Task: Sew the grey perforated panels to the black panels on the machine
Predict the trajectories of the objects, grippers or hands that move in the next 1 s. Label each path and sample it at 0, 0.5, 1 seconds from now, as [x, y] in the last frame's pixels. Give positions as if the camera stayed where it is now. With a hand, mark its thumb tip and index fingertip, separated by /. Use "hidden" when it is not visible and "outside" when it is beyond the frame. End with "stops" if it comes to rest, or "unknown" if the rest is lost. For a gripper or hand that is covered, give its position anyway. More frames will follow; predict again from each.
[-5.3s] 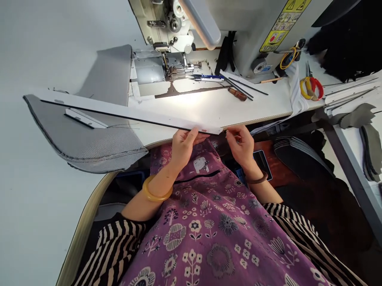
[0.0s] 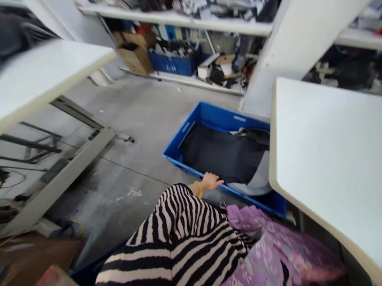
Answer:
left hand: [222, 181]/[217, 179] [235, 196]/[236, 189] [228, 201]/[225, 197]

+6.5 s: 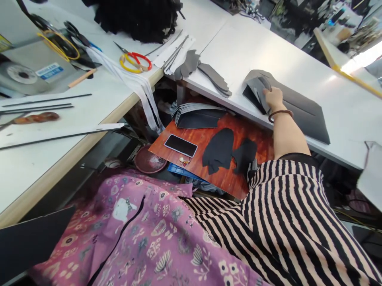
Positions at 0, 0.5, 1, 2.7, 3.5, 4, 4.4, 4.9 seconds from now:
black panel with grey side piece: [30, 242] [30, 242] [30, 242] outside outside stops

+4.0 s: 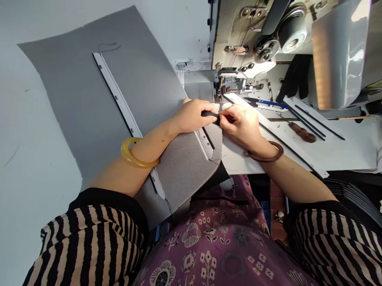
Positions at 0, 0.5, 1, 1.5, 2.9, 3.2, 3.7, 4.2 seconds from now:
black panel with grey side piece: [214, 177] [214, 177] [214, 177] [214, 177] [214, 177] [214, 177] [208, 176] [201, 180]
grey perforated panel with white strips: [119, 107] [121, 108] [119, 108] [123, 118] [112, 110] [111, 125] [118, 124] [121, 121]
small black thread snips: [211, 114] [213, 114] [213, 115] [207, 115] [192, 123] hidden hidden hidden
left hand: [213, 117]/[216, 119] [214, 118]/[215, 120] [215, 118]/[217, 119] [212, 114]/[209, 117] [195, 129]/[202, 125] [197, 130]/[202, 126] [199, 129]/[202, 123] [185, 121]/[193, 124]
right hand: [221, 116]/[220, 119] [230, 116]/[229, 120] [231, 115]/[230, 117] [217, 141]/[218, 137] unknown

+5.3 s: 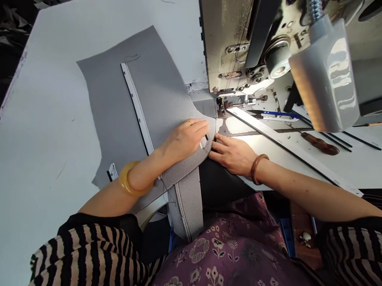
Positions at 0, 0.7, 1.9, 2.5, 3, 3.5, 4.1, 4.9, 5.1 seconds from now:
black panel with grey side piece: [210, 184] [210, 185] [224, 173] [225, 172] [224, 171] [223, 172] [225, 172] [234, 182] [234, 182]
grey perforated panel with white strips: [140, 119] [138, 116] [146, 105] [146, 104] [146, 102] [146, 100] [147, 97] [152, 110] [152, 110]
small black thread snips: hidden hidden hidden hidden hidden hidden hidden [200, 165] [226, 190]
left hand: [201, 132]/[208, 131] [204, 135]/[211, 128] [214, 121]/[219, 121] [215, 120]/[218, 120] [214, 119]/[218, 120] [214, 120]/[219, 119] [211, 117]/[217, 117] [212, 160]/[230, 154] [240, 231]/[262, 239]
right hand: [216, 157]/[205, 153] [214, 156]/[204, 151] [226, 134]/[214, 135] [226, 134]/[215, 135] [224, 134]/[215, 133] [223, 136]/[215, 135] [224, 132]/[217, 133] [333, 141]/[321, 139] [338, 168]/[336, 162]

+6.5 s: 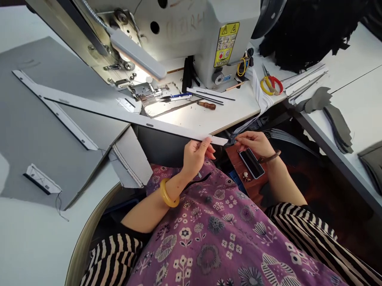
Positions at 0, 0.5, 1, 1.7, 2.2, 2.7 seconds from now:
long white strip with black edge: [134, 119] [218, 50] [257, 127] [235, 143] [230, 148] [184, 179]
black panel with grey side piece: [154, 148] [154, 148] [154, 148] [154, 148] [159, 145] [111, 104]
small black thread snips: [232, 141] [217, 154] hidden hidden hidden hidden
left hand: [212, 136]/[212, 152] [212, 161]/[214, 157] [187, 164]/[192, 152] [97, 120]/[97, 128] [175, 164]/[188, 151] [88, 128]/[102, 118]
right hand: [235, 139]/[237, 142] [218, 145]/[217, 144] [207, 123]/[205, 123] [198, 129]/[192, 125] [191, 131]/[184, 125] [159, 141]/[156, 143]

